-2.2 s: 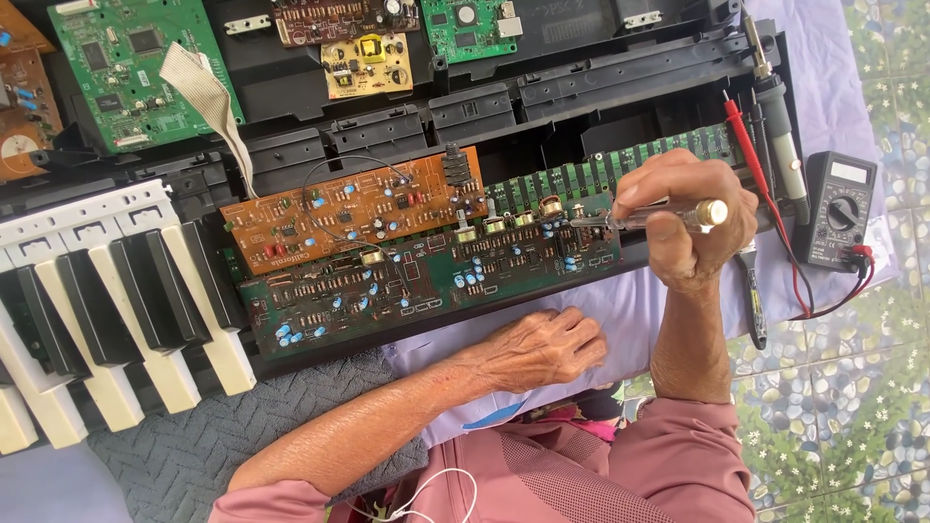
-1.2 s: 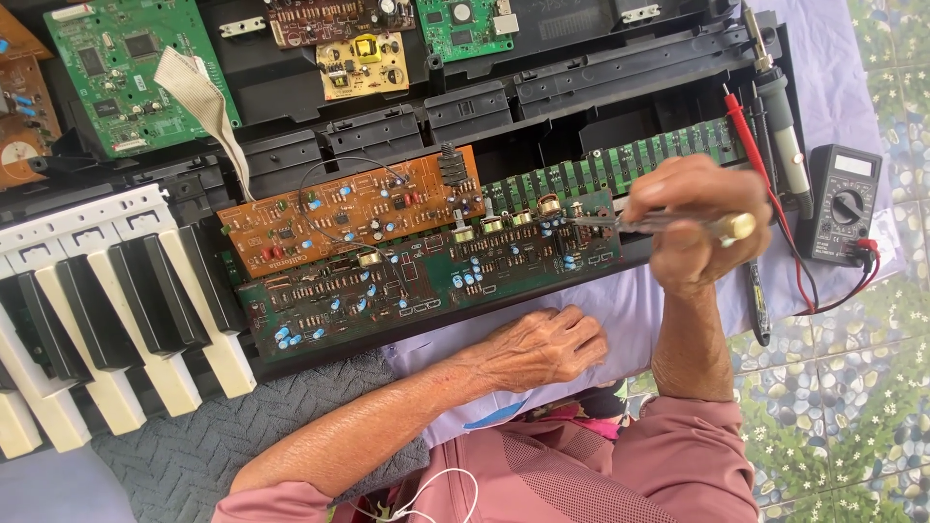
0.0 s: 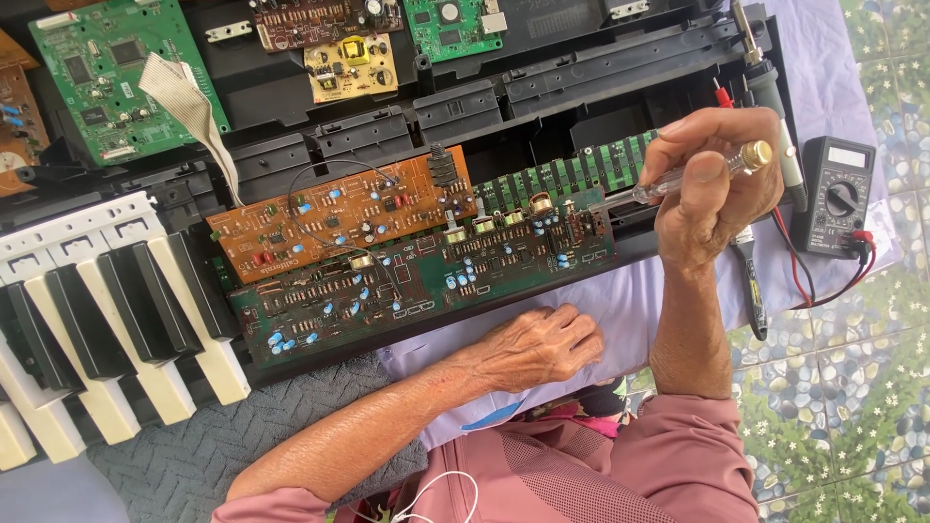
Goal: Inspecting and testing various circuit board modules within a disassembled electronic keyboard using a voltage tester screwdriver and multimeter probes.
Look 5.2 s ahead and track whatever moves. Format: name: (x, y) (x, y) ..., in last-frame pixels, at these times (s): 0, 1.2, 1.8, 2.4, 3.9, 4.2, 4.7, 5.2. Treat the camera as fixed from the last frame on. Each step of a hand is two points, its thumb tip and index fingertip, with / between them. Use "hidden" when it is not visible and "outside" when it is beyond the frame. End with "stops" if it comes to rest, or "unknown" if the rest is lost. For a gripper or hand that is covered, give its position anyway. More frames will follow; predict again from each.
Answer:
clear voltage tester screwdriver: (680, 180) (659, 176) (674, 176) (653, 176) (642, 203) stops
right hand: (719, 152)/(686, 131) (667, 159)/(646, 122) (733, 143)/(698, 110) (697, 144)/(669, 112) (681, 191)/(663, 145) (660, 212)/(668, 143) (667, 188)/(686, 157) (665, 192)/(687, 159)

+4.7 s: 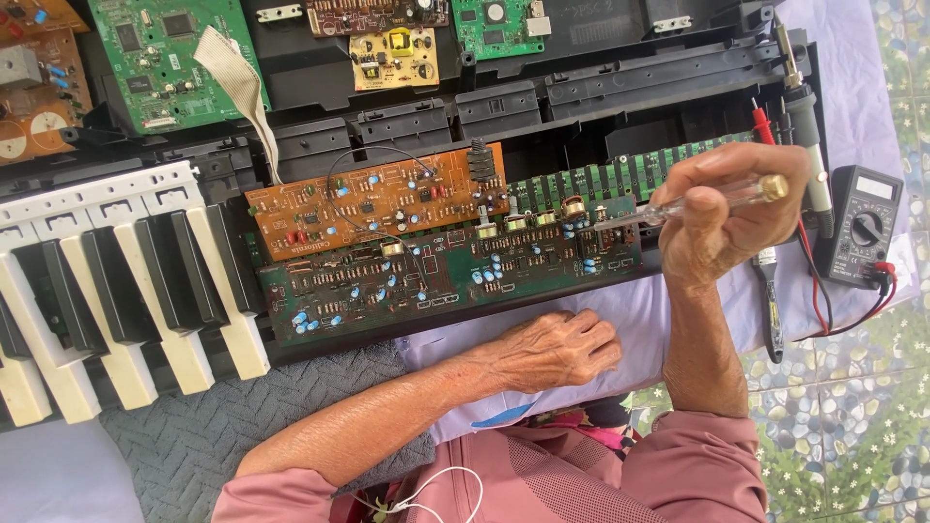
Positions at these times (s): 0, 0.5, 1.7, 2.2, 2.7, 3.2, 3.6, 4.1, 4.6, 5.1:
clear voltage tester screwdriver: (689, 206) (684, 207) (672, 229) (680, 217) (644, 222) (625, 235) (632, 237) (611, 243) (602, 245) (597, 230)
right hand: (708, 196)/(728, 167) (706, 199)/(728, 169) (678, 206)/(691, 184) (726, 185)/(726, 160) (675, 203)/(673, 172) (636, 224)/(639, 196) (639, 221)/(646, 197) (615, 238)/(614, 205) (581, 275)/(635, 191) (584, 239)/(625, 189)

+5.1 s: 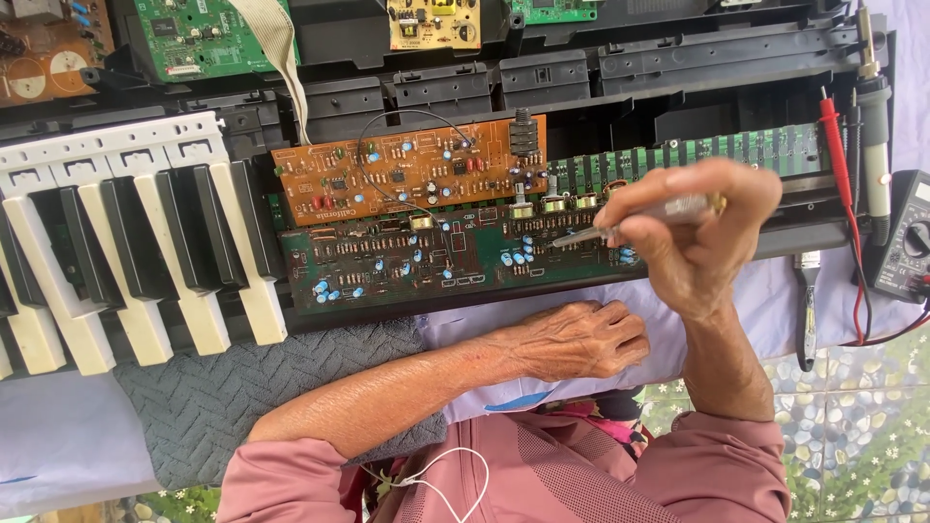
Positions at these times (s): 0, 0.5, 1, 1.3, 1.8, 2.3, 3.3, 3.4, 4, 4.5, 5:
clear voltage tester screwdriver: (647, 221) (682, 179) outside outside outside outside outside outside (866, 329) (848, 297) (851, 298)
red and black multimeter probes: (840, 142) (840, 142) (840, 142) (840, 142) (840, 142) (840, 142) (840, 142) (840, 142) (840, 142) (840, 142) (863, 118)
left hand: (622, 337)/(619, 342) (622, 337)/(623, 341) (625, 338)/(631, 336) (622, 326)/(625, 324) (636, 335)/(637, 332) (539, 305)/(538, 303) (648, 319)/(639, 313) (653, 327)/(643, 319) (655, 323)/(650, 310) stops
right hand: (630, 230)/(684, 179) (702, 137)/(779, 104) outside outside outside outside unknown

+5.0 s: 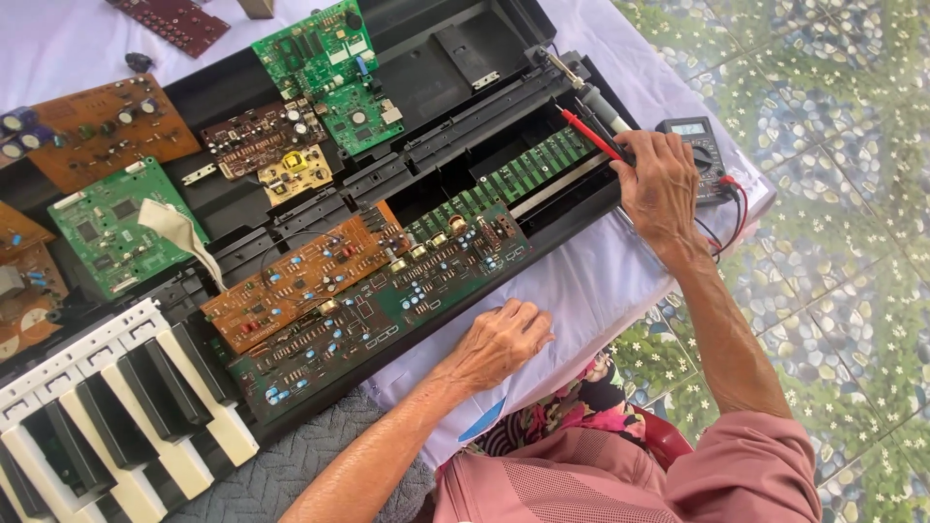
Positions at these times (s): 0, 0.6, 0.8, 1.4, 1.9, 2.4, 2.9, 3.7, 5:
red and black multimeter probes: (593, 132) (619, 119) (669, 112) (773, 265) (720, 328) (628, 372) (529, 358) (450, 337) (443, 335)
left hand: (548, 329)/(540, 323) (542, 328)/(534, 323) (542, 333)/(535, 325) (544, 330)/(541, 318) (591, 350)/(599, 337) (648, 426)/(677, 406) (570, 381)/(584, 375) (523, 371)/(528, 358) (495, 361)/(502, 323)
right hand: (614, 159)/(619, 139) (657, 138)/(645, 128) (690, 143)/(682, 124) (804, 316)/(791, 283) (734, 394)/(699, 363) (655, 399)/(638, 368) (653, 372)/(647, 361) (694, 327)/(687, 316) (495, 344)/(511, 298)

